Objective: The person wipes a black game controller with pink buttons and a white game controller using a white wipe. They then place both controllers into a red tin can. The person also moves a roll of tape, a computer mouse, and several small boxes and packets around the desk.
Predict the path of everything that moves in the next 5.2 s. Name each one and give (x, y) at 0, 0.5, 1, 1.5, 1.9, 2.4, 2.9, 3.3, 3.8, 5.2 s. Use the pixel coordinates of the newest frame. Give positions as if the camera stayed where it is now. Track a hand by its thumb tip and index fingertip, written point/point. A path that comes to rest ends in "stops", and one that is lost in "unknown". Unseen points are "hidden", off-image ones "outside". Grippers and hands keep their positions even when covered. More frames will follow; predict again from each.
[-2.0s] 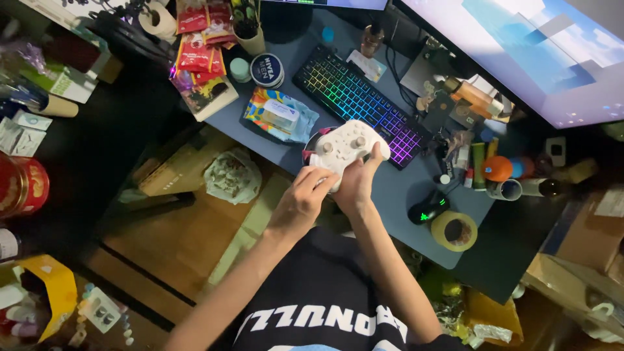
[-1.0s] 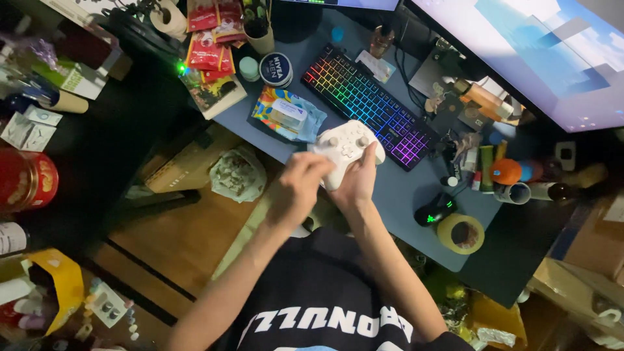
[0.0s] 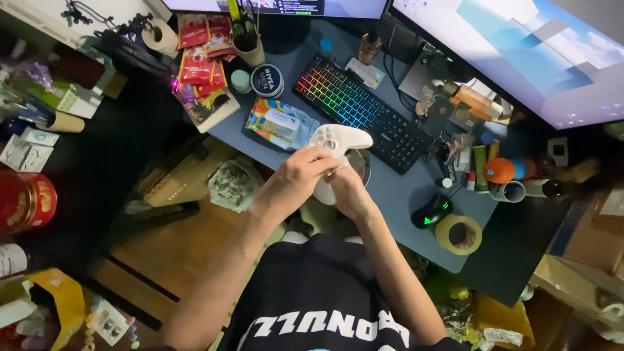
white game controller: (337, 146) (332, 153) (340, 152) (321, 157) (313, 155) (319, 144) (348, 143) (365, 143) (364, 146) (356, 143)
white wipe: (331, 166) (337, 136) (347, 142) (316, 135) (294, 126) (285, 134) (309, 143) (308, 144) (341, 169) (361, 188)
left hand: (333, 165)/(339, 166) (333, 142)/(338, 142) (343, 155)/(349, 154) (315, 132)/(317, 134) (288, 118)/(294, 116) (305, 150)/(289, 124) (333, 147)/(312, 129) (313, 156)/(301, 131) (344, 175)/(348, 167) (347, 189)/(359, 194)
right hand: (326, 169)/(320, 166) (310, 187)/(317, 151) (306, 184)/(312, 148) (317, 194)/(323, 162) (323, 181)/(326, 130) (327, 160)/(356, 116) (376, 137)/(341, 116) (395, 127)/(360, 112) (404, 140)/(354, 122) (393, 133)/(342, 130)

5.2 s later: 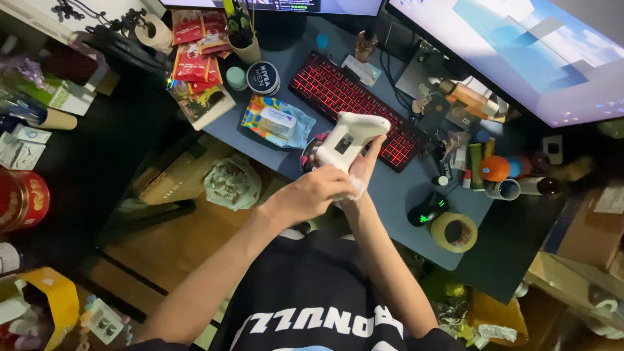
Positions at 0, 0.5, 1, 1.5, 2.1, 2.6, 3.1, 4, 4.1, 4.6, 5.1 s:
white game controller: (348, 143) (346, 145) (338, 145) (339, 150) (341, 153) (338, 155) (331, 160) (322, 177) (321, 176) (325, 158) (331, 152)
white wipe: (354, 188) (340, 177) (337, 149) (339, 149) (324, 135) (320, 131) (321, 130) (342, 142) (338, 136) (330, 165) (330, 178)
left hand: (340, 189)/(352, 194) (335, 180)/(341, 174) (335, 161)/(341, 156) (329, 157)/(339, 161) (325, 151)/(330, 144) (321, 145)/(325, 141) (320, 147)/(331, 143) (326, 145)/(339, 144) (325, 145)/(335, 143) (323, 160)/(333, 158) (318, 175)/(333, 182)
right hand: (385, 133)/(335, 130) (380, 141)/(328, 134) (361, 142)/(317, 138) (359, 139)/(319, 141) (376, 134)/(323, 136) (372, 137)/(320, 142) (359, 144)/(311, 149) (329, 148)/(313, 161) (325, 153)/(314, 165) (314, 169)/(318, 155) (342, 155)/(335, 144)

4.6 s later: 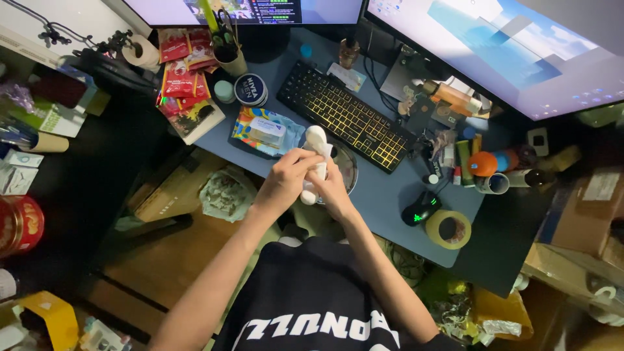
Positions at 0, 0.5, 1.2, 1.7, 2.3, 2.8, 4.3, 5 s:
white game controller: (315, 161) (322, 155) (349, 156) (349, 160) (325, 177) (346, 153) (333, 177) (309, 186)
white wipe: (319, 168) (319, 180) (308, 163) (325, 178) (323, 149) (278, 184) hidden hidden
round open metal tin: (337, 171) (337, 171) (337, 171) (337, 171) (337, 171) (337, 171) (337, 171) (287, 188)
left hand: (312, 163)/(321, 160) (307, 178)/(323, 184) (290, 170)/(305, 172) (322, 167)/(333, 170) (308, 142)/(316, 138) (275, 181)/(274, 175) (309, 196)/(298, 194) (284, 205)/(287, 211)
right hand: (304, 173)/(308, 158) (332, 157)/(325, 147) (347, 155)/(329, 138) (351, 165)/(328, 141) (310, 196)/(309, 178) (343, 170)/(360, 134) (357, 168)/(357, 150) (329, 187)/(331, 189)

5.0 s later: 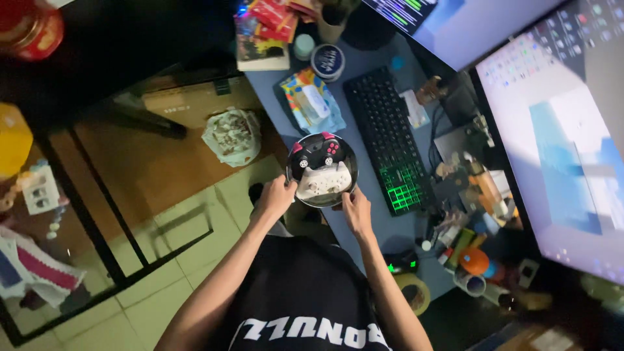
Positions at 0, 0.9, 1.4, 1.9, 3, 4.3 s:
white game controller: (325, 180) (166, 112) (99, 85) outside outside outside
white wipe: hidden hidden hidden hidden (127, 84) (354, 169)
round open metal tin: (322, 171) (80, 85) (45, 63) outside outside outside
left hand: (291, 181)/(288, 187) (140, 126)/(147, 140) (85, 112)/(81, 124) outside (49, 41)/(56, 30) (253, 168)/(264, 163)
right hand: (341, 193)/(341, 196) (181, 123)/(195, 121) (82, 76)/(92, 68) (180, 87)/(185, 93) (80, 42)/(96, 46) (346, 197)/(353, 202)

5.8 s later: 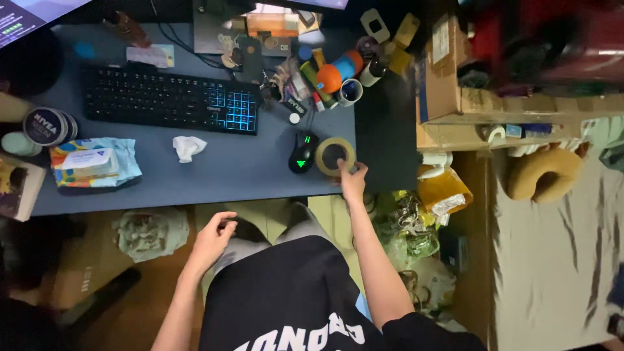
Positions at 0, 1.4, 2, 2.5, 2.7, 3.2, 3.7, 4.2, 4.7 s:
roll of yellowish tape: (335, 157) (157, 233) (13, 316) outside outside outside stops
left hand: (233, 226)/(235, 215) (161, 239)/(149, 236) (27, 323)/(35, 313) outside outside outside (3, 290)/(8, 277) (46, 275)/(51, 263) (162, 242)/(171, 230)
right hand: (341, 159)/(355, 164) (163, 234)/(166, 206) (17, 314)/(26, 287) (20, 255)/(37, 247) (30, 243)/(44, 236) (36, 277)/(50, 268) (4, 281)/(15, 273) (82, 254)/(88, 246) (197, 216)/(196, 207)

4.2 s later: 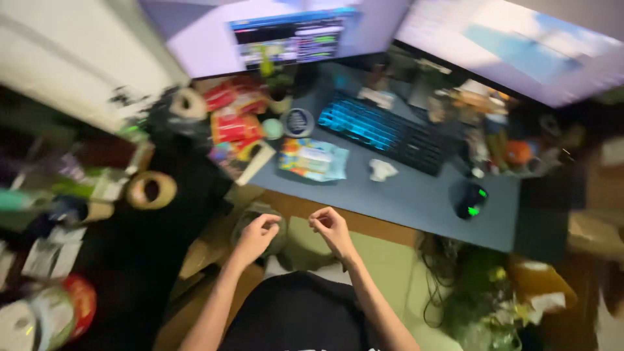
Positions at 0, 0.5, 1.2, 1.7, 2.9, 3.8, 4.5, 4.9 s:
small black Nivea tube: hidden (509, 163) (507, 149) (506, 141) (419, 204) (199, 262) (131, 227) (123, 220)
left hand: (277, 229)/(280, 221) (398, 231)/(401, 224) (427, 179)/(427, 175) (438, 192)/(435, 188) (382, 197)/(377, 187) (206, 243)/(206, 238) (144, 215)/(141, 218) (141, 209)/(126, 215)
right hand: (311, 222)/(314, 217) (430, 220)/(428, 212) (498, 163)/(500, 157) (476, 158)/(486, 147) (395, 208)/(394, 194) (227, 260)/(221, 244) (214, 229)/(215, 226) (216, 233)/(215, 231)

